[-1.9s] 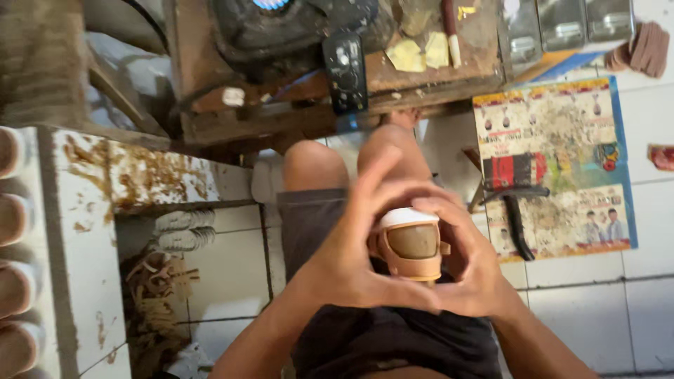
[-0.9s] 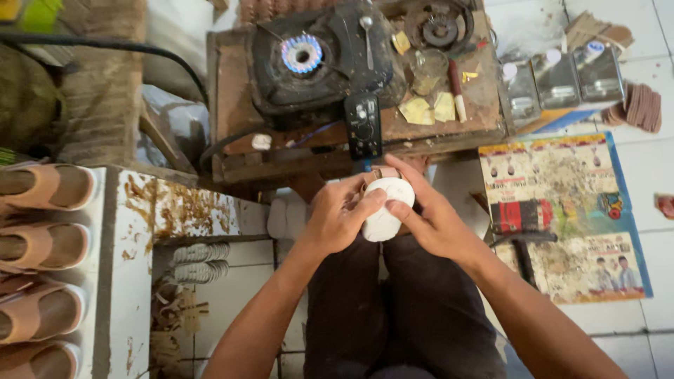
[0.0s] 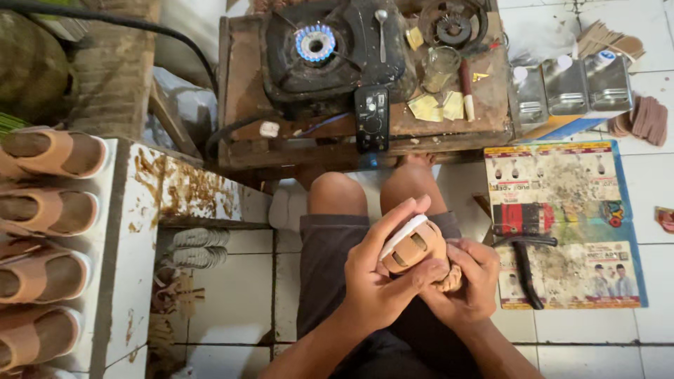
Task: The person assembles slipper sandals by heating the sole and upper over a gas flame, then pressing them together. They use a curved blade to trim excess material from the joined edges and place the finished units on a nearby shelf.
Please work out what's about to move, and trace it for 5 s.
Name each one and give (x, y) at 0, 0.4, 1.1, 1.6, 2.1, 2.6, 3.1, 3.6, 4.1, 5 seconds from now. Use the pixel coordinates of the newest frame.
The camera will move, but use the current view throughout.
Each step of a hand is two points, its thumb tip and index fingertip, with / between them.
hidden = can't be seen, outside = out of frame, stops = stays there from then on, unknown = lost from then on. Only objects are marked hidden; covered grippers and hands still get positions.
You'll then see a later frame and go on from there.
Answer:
tan sandal with white sole: (418, 253) (430, 265) (427, 262) (432, 255) (446, 265) (439, 266) (426, 265) (404, 288) (454, 231) (584, 247)
left hand: (437, 265)/(410, 200) (447, 278)/(416, 224) (429, 247)/(402, 227) (440, 259)/(397, 232) (445, 289)/(406, 237) (431, 283)/(404, 243) (435, 274)/(408, 216) (425, 284)/(410, 245) (449, 231)/(432, 191) (434, 242)/(442, 226)
right hand: (416, 272)/(452, 249) (427, 281)/(466, 266) (415, 292)/(455, 263) (421, 285)/(463, 259) (447, 286)/(484, 271) (445, 296)/(467, 274) (440, 327)/(458, 280) (446, 287)/(440, 270) (444, 280)/(470, 246) (590, 260)/(639, 259)

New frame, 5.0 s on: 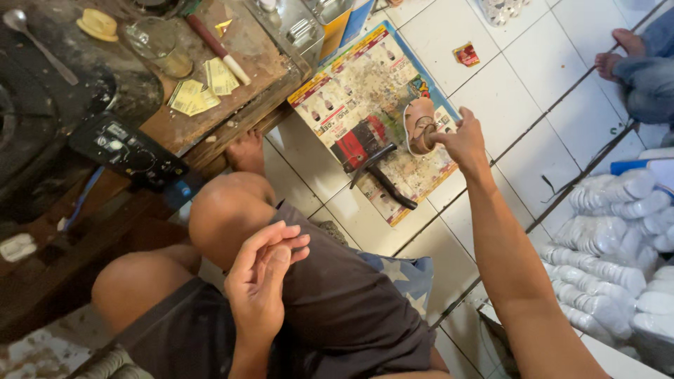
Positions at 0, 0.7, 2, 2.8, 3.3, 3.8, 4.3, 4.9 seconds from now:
tan sandal with white sole: (421, 126) (361, 80) (148, 361) outside outside outside outside hidden
tan sandal upper on a last: hidden hidden hidden outside outside outside outside (153, 112)
left hand: (283, 250)/(282, 226) (289, 243)/(293, 221) (173, 366)/(88, 299) outside outside outside outside (157, 258)/(150, 261)
right hand: (430, 137)/(459, 111) (382, 107)/(341, 95) (244, 283)/(202, 264) unknown

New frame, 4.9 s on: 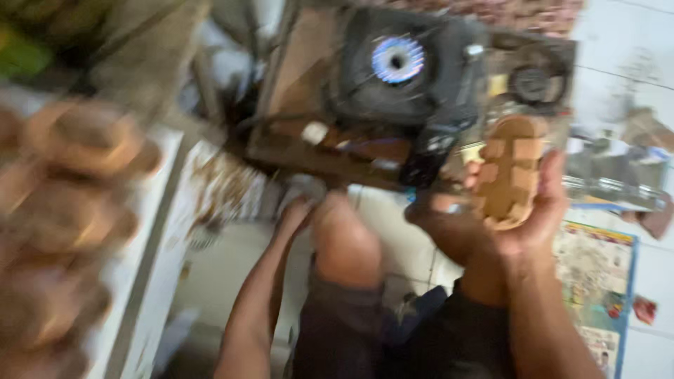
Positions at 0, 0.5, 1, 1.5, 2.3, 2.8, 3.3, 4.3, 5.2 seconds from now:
tan sandal upper on a last: (510, 172) (514, 182) (498, 169) (477, 158) (479, 161) (489, 162) (499, 167) (418, 57) (470, 149)
white sandal sole: hidden hidden (283, 212) (390, 36) (361, 68) (386, 34) (402, 36) (344, 52) (367, 125)
left hand: (327, 199)/(315, 193) (338, 208)/(326, 204) (276, 215)/(282, 201) (388, 59)/(365, 9) (368, 71)/(364, 45) (394, 49)/outside (392, 67)/(378, 17) (320, 35)/(320, 27) (323, 95)/(361, 79)
right hand: (570, 154)/(505, 147) (571, 160)/(507, 145) (547, 147)/(495, 133) (519, 138)/(484, 123) (520, 138)/(480, 126) (531, 140)/(490, 127) (537, 143)/(495, 134) (400, 52)/(423, 45) (510, 127)/(457, 120)

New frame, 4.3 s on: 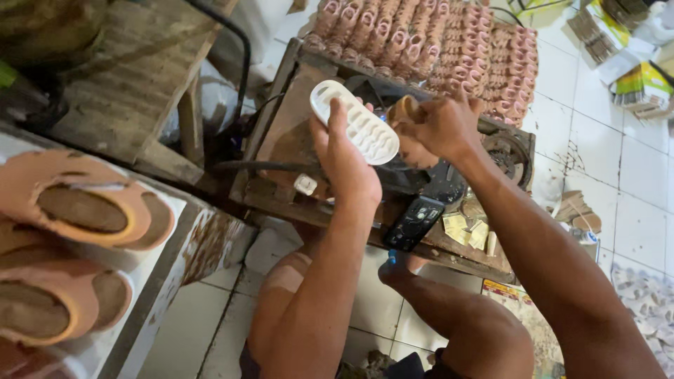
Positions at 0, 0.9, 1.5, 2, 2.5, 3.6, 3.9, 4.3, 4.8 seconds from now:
tan sandal upper on a last: (413, 132) (462, 230) (444, 360) (429, 378) outside outside outside outside outside
white sandal sole: (354, 122) (368, 195) (416, 355) (400, 354) outside outside outside outside outside
left hand: (336, 105)/(332, 94) (332, 163)/(367, 149) (404, 342)/(423, 296) (392, 359)/(413, 315) outside/(398, 374) outside outside outside/(396, 377) outside
right hand: (397, 125)/(418, 122) (500, 217)/(451, 201) outside/(474, 343) outside/(451, 356) outside outside outside outside outside

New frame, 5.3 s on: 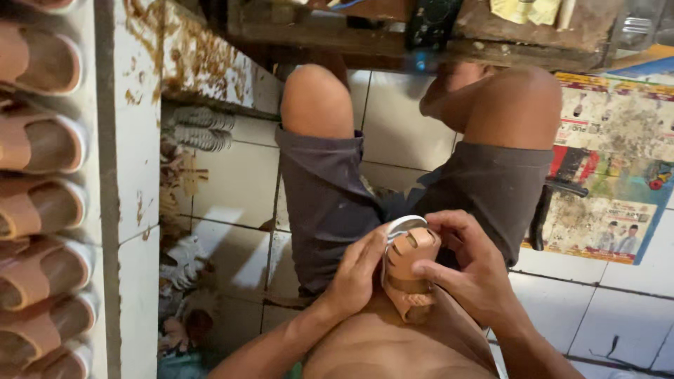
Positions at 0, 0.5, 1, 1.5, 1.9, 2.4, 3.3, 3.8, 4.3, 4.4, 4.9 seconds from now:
tan sandal upper on a last: (410, 270) (405, 272) (407, 259) (429, 78) (438, 80) (425, 126) (407, 203) (410, 200) (417, 196) (417, 190) (447, 232)
white sandal sole: (402, 224) (397, 229) (406, 218) (431, 112) (434, 101) (422, 155) (439, 183) (440, 181) (448, 179) (449, 175) (459, 192)
left hand: (381, 237)/(405, 227) (374, 239)/(395, 239) (395, 252)/(401, 213) (440, 128)/(437, 46) (455, 111)/(449, 60) (441, 170)/(445, 119) (406, 197)/(424, 144) (412, 196)/(423, 145) (422, 196)/(432, 142) (423, 193)/(430, 137) (475, 249)/(463, 206)
right hand: (417, 269)/(428, 228) (407, 267)/(422, 229) (420, 276)/(408, 218) (430, 162)/(467, 112) (460, 121)/(469, 83) (459, 158)/(420, 161) (444, 194)/(446, 151) (451, 192)/(449, 154) (457, 192)/(458, 157) (461, 195)/(459, 158) (502, 175)/(530, 136)

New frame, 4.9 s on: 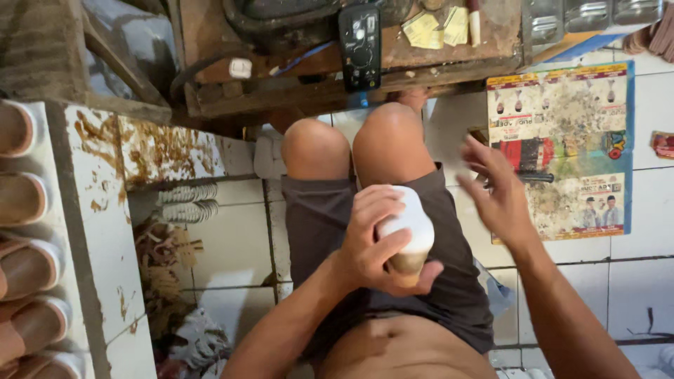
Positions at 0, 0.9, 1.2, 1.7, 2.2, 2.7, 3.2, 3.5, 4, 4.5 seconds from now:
tan sandal upper on a last: (405, 258) (374, 211) (375, 209) (376, 209) (378, 201) (376, 193) (411, 257) (381, 216) (384, 214) (378, 218)
white sandal sole: (406, 219) (396, 201) (394, 200) (396, 199) (397, 192) (390, 175) (422, 220) (396, 193) (397, 189) (403, 199)
black metal cobbler's hammer: (531, 177) (479, 176) (462, 170) (473, 197) (482, 225) (481, 228) (502, 206) (475, 156) (464, 142) (473, 172)
left hand: (440, 266)/(405, 234) (364, 196)/(375, 162) (366, 191)/(374, 162) (363, 188)/(376, 159) (365, 180)/(374, 152) (337, 161)/(351, 142) (396, 269)/(410, 228) (399, 232)/(389, 193) (399, 222)/(393, 196) (375, 193)/(381, 181)
right hand: (462, 184)/(474, 143) (458, 168)/(431, 161) (418, 187)/(403, 174) (430, 214)/(413, 200) (438, 232)/(424, 213) (460, 229)/(433, 212) (477, 196)/(438, 190) (453, 169)/(421, 173) (441, 183)/(415, 181) (437, 198)/(418, 186)

